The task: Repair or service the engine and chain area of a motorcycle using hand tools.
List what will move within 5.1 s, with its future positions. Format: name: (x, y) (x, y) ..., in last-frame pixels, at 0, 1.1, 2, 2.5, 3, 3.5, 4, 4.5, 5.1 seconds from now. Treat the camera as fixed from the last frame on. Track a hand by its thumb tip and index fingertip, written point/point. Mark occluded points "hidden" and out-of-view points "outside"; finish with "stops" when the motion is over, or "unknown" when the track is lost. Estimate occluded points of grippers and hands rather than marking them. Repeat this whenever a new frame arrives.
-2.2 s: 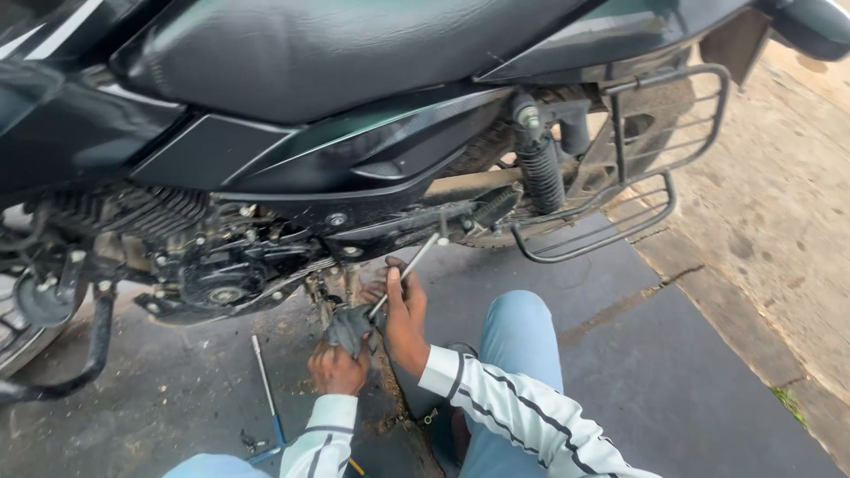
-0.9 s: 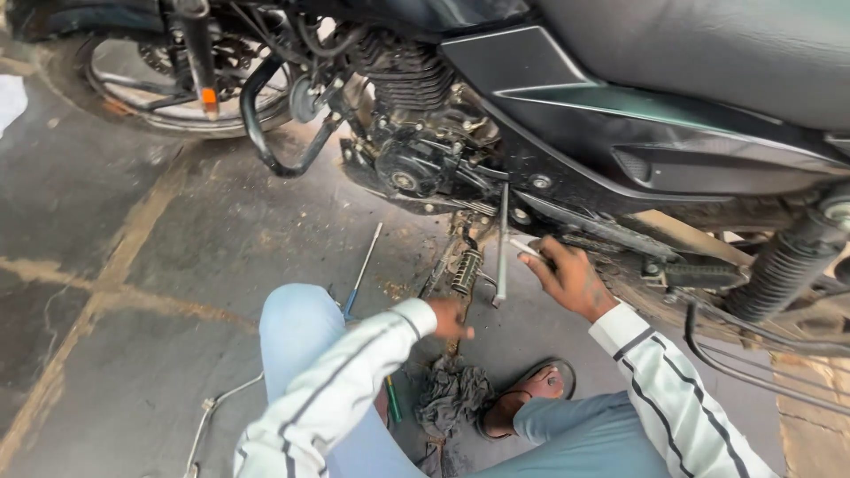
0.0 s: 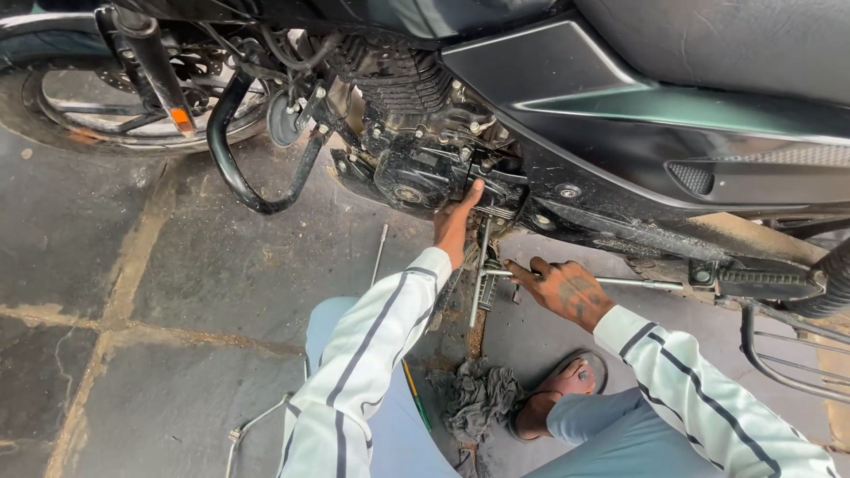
left hand: (477, 190)/(463, 208) (464, 188)/(465, 201) (469, 198)/(473, 210) (460, 196)/(461, 200) (452, 189)/(457, 200) (447, 187)/(459, 198) (472, 193)/(478, 215) (472, 196)/(482, 221) (482, 204)/(471, 225)
right hand: (528, 287)/(507, 261) (522, 289)/(502, 265) (524, 272)/(517, 245) (512, 286)/(505, 261) (514, 279)/(507, 253) (512, 274)/(503, 249) (522, 263)/(520, 239) (513, 283)/(508, 255) (523, 272)/(525, 247)

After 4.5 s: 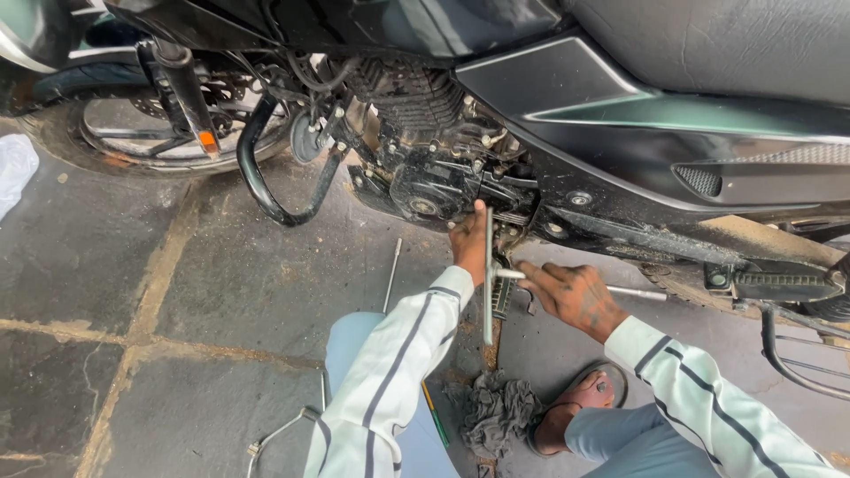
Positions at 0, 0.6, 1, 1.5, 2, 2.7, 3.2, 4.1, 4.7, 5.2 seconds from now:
silver T-handle socket wrench: (555, 281) (568, 288) (556, 288) (528, 290) (526, 280) (538, 283) (555, 259) (565, 269) (563, 261) (551, 282)
left hand: (482, 202)/(492, 226) (492, 210)/(481, 231) (493, 197)/(463, 153) (496, 202)/(465, 157) (495, 201)/(466, 156) (494, 197)/(461, 157) (487, 200)/(459, 158) (490, 198)/(456, 153) (487, 195)/(457, 152) (486, 194)/(454, 145)
right hand: (525, 286)/(519, 258) (534, 275)/(535, 251) (538, 298)/(505, 270) (526, 310)/(487, 290) (527, 295)/(488, 271) (515, 286)/(492, 268) (527, 261)/(521, 231) (536, 266)/(533, 236) (536, 257)/(537, 234) (523, 288)/(511, 262)

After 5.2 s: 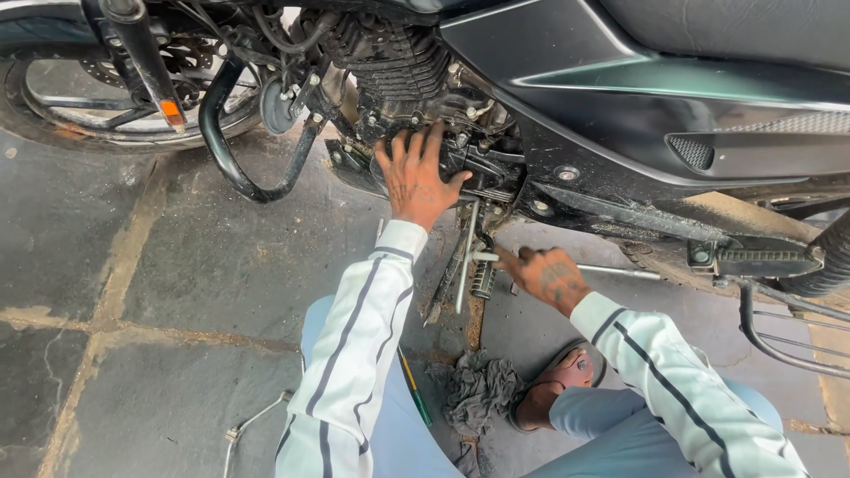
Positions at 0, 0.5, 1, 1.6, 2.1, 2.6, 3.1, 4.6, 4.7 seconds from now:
silver T-handle socket wrench: (538, 263) (531, 257) (486, 343) (489, 353) stops
small metal spanner: hidden hidden hidden hidden (341, 340) (399, 280) (461, 230) (495, 172) (496, 172)
left hand: (469, 173)/(436, 122) (463, 173)/(419, 114) (423, 174)/(395, 141) (396, 235)/(372, 184) (387, 245)/(361, 197) (382, 231)/(373, 219) (442, 198)/(467, 218) (490, 164)/(499, 176) (490, 163)/(500, 177)
right hand: (508, 270)/(496, 243) (498, 255)/(500, 234) (486, 347)/(473, 339) (405, 323)/(408, 324) (369, 298)/(366, 296) (390, 282)/(391, 278) (467, 238)/(466, 225) (503, 173)/(499, 159) (504, 173)/(500, 160)

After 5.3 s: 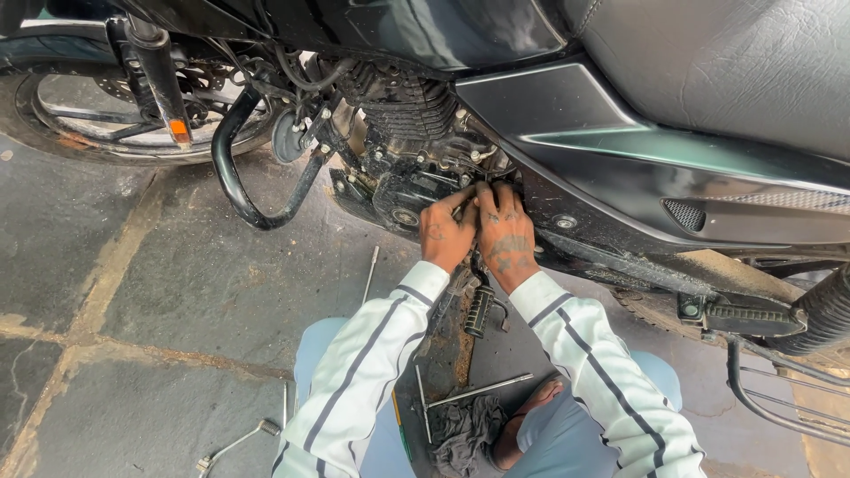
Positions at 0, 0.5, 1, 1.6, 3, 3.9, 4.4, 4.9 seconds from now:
grey cloth rag: (466, 430) (466, 430) (466, 430) (462, 422) (467, 269) (461, 274) (468, 269) (470, 293)
small metal spanner: (471, 202) (476, 203) (455, 228) (448, 268) hidden hidden hidden hidden
left hand: (474, 201)/(472, 187) (473, 209)/(479, 177) (474, 223)/(466, 210) (470, 260)/(470, 267) (494, 289)/(483, 279) (459, 258)/(470, 253) (498, 290)/(497, 288) (509, 301)/(504, 300)
right hand: (482, 209)/(482, 182) (480, 209)/(491, 186) (484, 322)/(470, 297) (469, 414)/(467, 402) (470, 282)/(475, 242) (493, 268)/(483, 222) (477, 266)/(475, 229) (474, 279)/(466, 232)

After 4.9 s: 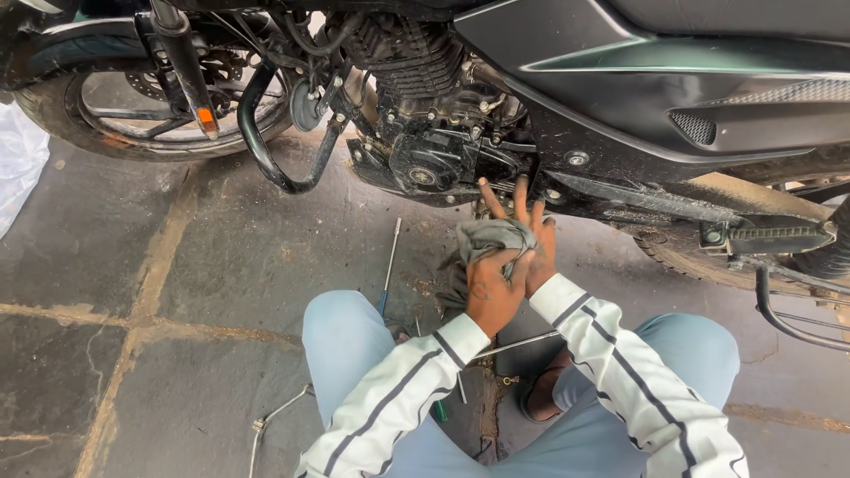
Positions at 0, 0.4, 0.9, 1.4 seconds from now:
grey cloth rag: (489, 244) (459, 218) (478, 272) (487, 235)
left hand: (528, 250)/(524, 251) (449, 197)/(474, 194) (477, 266)/(480, 243) (498, 228)/(492, 230)
right hand: (493, 234)/(482, 188) (513, 252)/(512, 249) (511, 282)/(508, 283) (526, 293)/(522, 282)

